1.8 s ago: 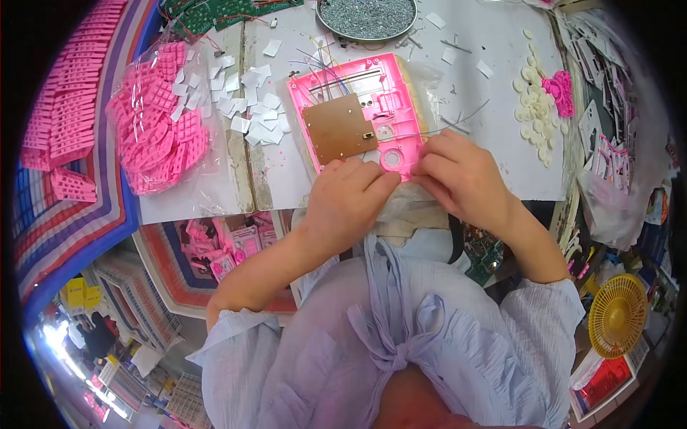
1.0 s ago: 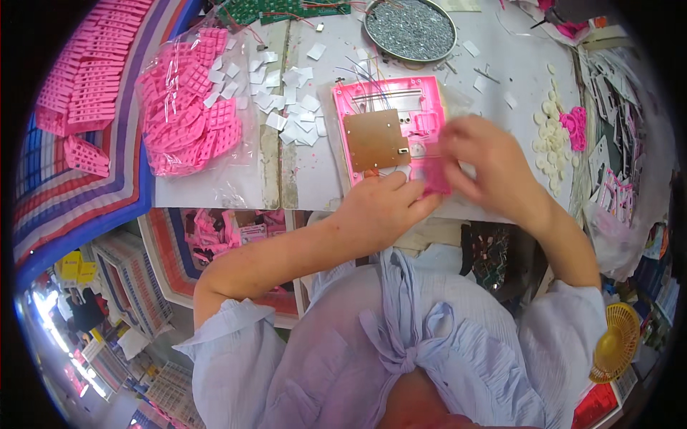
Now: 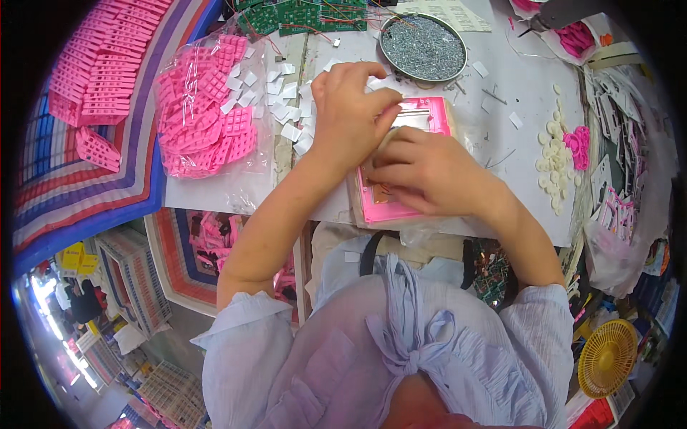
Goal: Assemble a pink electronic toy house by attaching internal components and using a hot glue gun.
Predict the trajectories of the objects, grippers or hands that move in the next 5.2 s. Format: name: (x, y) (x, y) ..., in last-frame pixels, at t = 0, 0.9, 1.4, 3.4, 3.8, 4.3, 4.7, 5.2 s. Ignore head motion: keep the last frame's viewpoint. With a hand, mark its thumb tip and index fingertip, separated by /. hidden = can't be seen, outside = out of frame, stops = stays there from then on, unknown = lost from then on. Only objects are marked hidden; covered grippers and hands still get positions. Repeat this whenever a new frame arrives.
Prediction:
left hand: (393, 108)/(397, 99) (390, 114)/(391, 109) (408, 134)/(403, 128) (401, 134)/(408, 129) (372, 114)/(386, 108) (363, 104)/(356, 100) (382, 120)/(379, 101) (380, 122)/(377, 115)
right hand: (396, 185)/(387, 177) (422, 144)/(422, 135) (426, 167)/(424, 157) (441, 159)/(424, 146) (444, 161)/(422, 149) (437, 158)/(423, 148) (395, 121)/(397, 115) (404, 124)/(400, 110)

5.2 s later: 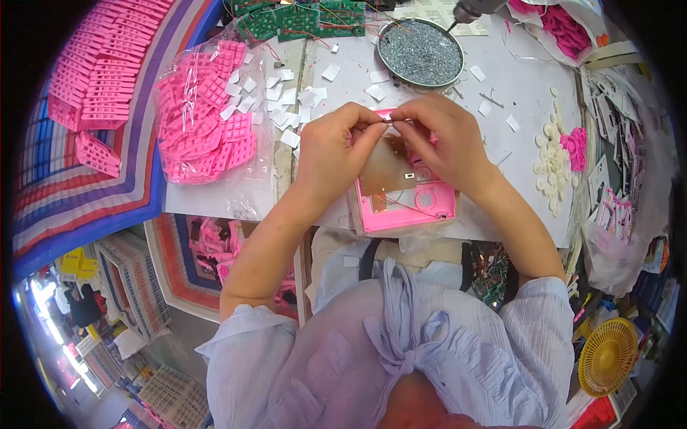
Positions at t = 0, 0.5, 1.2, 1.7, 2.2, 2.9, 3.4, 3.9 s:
black plastic roller housing: hidden hidden outside (394, 143) (407, 152) (400, 172) (392, 178) (402, 165)
gray electric screwdriver: (478, 8) (478, 8) (478, 8) (478, 8) (478, 8) (478, 8) (478, 8) (515, 1)
left hand: (379, 128)/(376, 120) (383, 152)/(386, 144) (367, 136)/(364, 130) (364, 142)/(360, 135) (379, 140)/(379, 131) (377, 165)/(382, 151) (391, 152)/(385, 143) (410, 53)/(406, 49)
right hand: (404, 129)/(399, 116) (431, 54)/(423, 26) (456, 13)/outside (413, 179)/(390, 147) (430, 165)/(415, 126) (429, 182)/(404, 155) (420, 186)/(406, 153) unknown

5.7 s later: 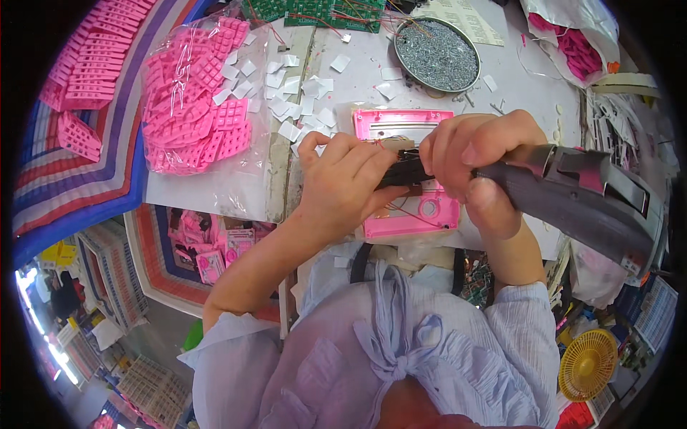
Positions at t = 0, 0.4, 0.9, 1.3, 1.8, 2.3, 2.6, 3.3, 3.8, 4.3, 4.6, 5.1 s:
pink toy panel with circuit board: (408, 174) (408, 174) (408, 174) (408, 174) (406, 172) (417, 173) (417, 173) (417, 173) (413, 171) (412, 176) (329, 215) (277, 272)
black plastic roller housing: (406, 171) (401, 171) (418, 165) (405, 128) (400, 127) (419, 123) (419, 123) (419, 123) (420, 125) (417, 126) (306, 171) hidden
gray electric screwdriver: (558, 193) (536, 240) (608, 58) (608, 58) (608, 58) (587, 162) (571, 65) (603, 166) (576, 107) (501, 49) (618, 55) (618, 55)
left hand: (394, 193)/(392, 158) (399, 190)/(391, 161) (396, 190)/(394, 157) (390, 176)/(372, 126) (391, 180)/(390, 131) (419, 73)/(414, 64) (436, 53)/(431, 54) (428, 154)/(434, 146) (420, 140)/(414, 114) (411, 138)/(409, 110) (295, 187)/(297, 147) (265, 255)/(259, 211)
right hand: (474, 188)/(474, 147) (427, 200)/(442, 180) (438, 188)/(431, 106) (429, 114)/(432, 104) (434, 143)/(430, 123) (597, 243)/(632, 197) (561, 37)/outside (590, 161)/(582, 103) (509, 88)/(516, 66) (416, 83)/(425, 61) (532, 43)/(521, 27) (562, 52)/(568, 45)

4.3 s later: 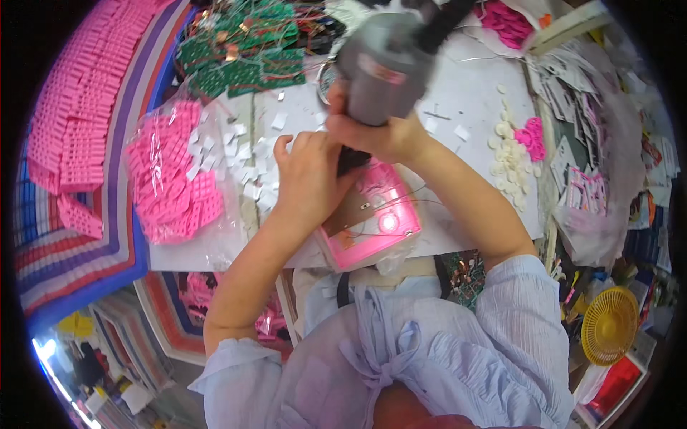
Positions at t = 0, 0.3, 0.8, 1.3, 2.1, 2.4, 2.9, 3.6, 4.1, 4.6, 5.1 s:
pink toy panel with circuit board: (361, 204) (292, 256) (265, 310) hidden hidden hidden hidden hidden hidden hidden hidden
black plastic roller housing: (348, 161) (261, 225) hidden hidden hidden hidden hidden hidden hidden hidden hidden
gray electric screwdriver: (381, 70) (534, 5) stops
dark pink wheel knob: hidden hidden hidden (394, 158) (238, 97) (221, 102) (343, 198) (386, 195) (389, 196) (389, 200) (377, 204)
left hand: (354, 170)/(343, 146) (262, 238)/(253, 207) (253, 298)/(239, 263) (402, 204)/(404, 198) (249, 107)/(218, 96) (234, 106)/(212, 94) (313, 198)/(349, 173) (373, 253)/(375, 217) (186, 144)/(172, 122) (86, 219)/(84, 222) (89, 216)/(86, 205)
right hand: (323, 130)/(326, 107) (441, 37)/(430, 25) (492, 29)/(495, 19) (436, 219)/(431, 172) (379, 201)/(372, 193) (391, 196)/(383, 188) (371, 192)/(377, 184) (389, 189)/(389, 178) (395, 193)/(392, 177) (456, 194)/(454, 189) (382, 197)/(377, 184)

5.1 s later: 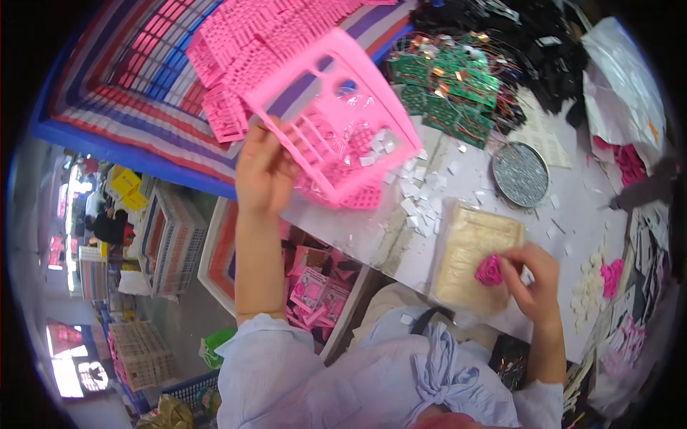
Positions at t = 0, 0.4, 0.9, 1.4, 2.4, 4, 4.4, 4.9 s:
pink toy panel with keypad holes: (333, 118) (472, 222) (450, 210) (461, 224) (498, 226) (476, 237) (476, 235) (470, 225)
printed cartoon faceplate card: hidden hidden hidden (664, 260) (475, 229) (469, 251) (469, 245) (457, 236)
left hand: (270, 124)/(272, 113) (422, 204)/(432, 198) (426, 232)/(429, 211) (437, 243)/(441, 212) (454, 246)/(422, 190) (445, 199)/(446, 189) (433, 175)/(450, 188) (411, 171)/(433, 168)
right hand: (507, 265)/(510, 254) (516, 269)/(536, 224) (614, 259)/(619, 246) (663, 286)/(667, 280) (490, 275)/(499, 238) (484, 300)/(495, 235) (484, 308)/(496, 249) (479, 306)/(498, 251)

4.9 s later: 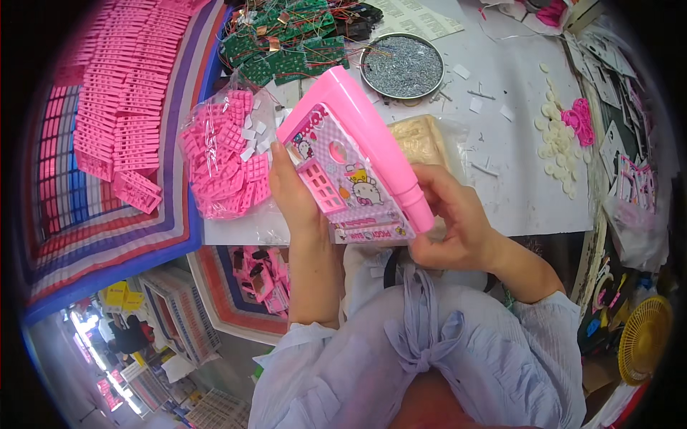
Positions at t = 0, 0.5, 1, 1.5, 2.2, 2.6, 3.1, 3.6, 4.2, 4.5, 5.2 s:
gray electric screwdriver: outside outside outside outside outside outside outside outside outside outside (571, 168)
pink toy panel with keypad holes: (356, 156) (362, 147) (367, 141) (409, 185) (401, 174) (400, 177) (393, 173) (396, 177) stops
printed cartoon faceplate card: (346, 177) (359, 161) (363, 157) hidden hidden hidden hidden hidden hidden hidden hidden
small white plastic disc: hidden hidden hidden hidden hidden (533, 123) (488, 148) (421, 185) (422, 184) (422, 184) hidden
left hand: (272, 144)/(297, 124) (265, 142)/(300, 127) (294, 166)/(316, 151) (367, 235)/(381, 221) (403, 235)/(413, 194) (405, 233)/(413, 196) (429, 217)/(428, 224) (404, 213)/(409, 189) (401, 181)/(398, 162) (401, 73)/(397, 72) (424, 202)/(422, 195)
right hand: (409, 237)/(393, 168) (426, 213)/(416, 163) (434, 206)/(425, 159) (460, 151)/(433, 136) (481, 148)/(475, 118) (536, 120)/(537, 119) (445, 201)/(445, 188) (430, 181)/(428, 171) (437, 160)/(447, 142) (520, 2)/outside (463, 195)/(456, 120)

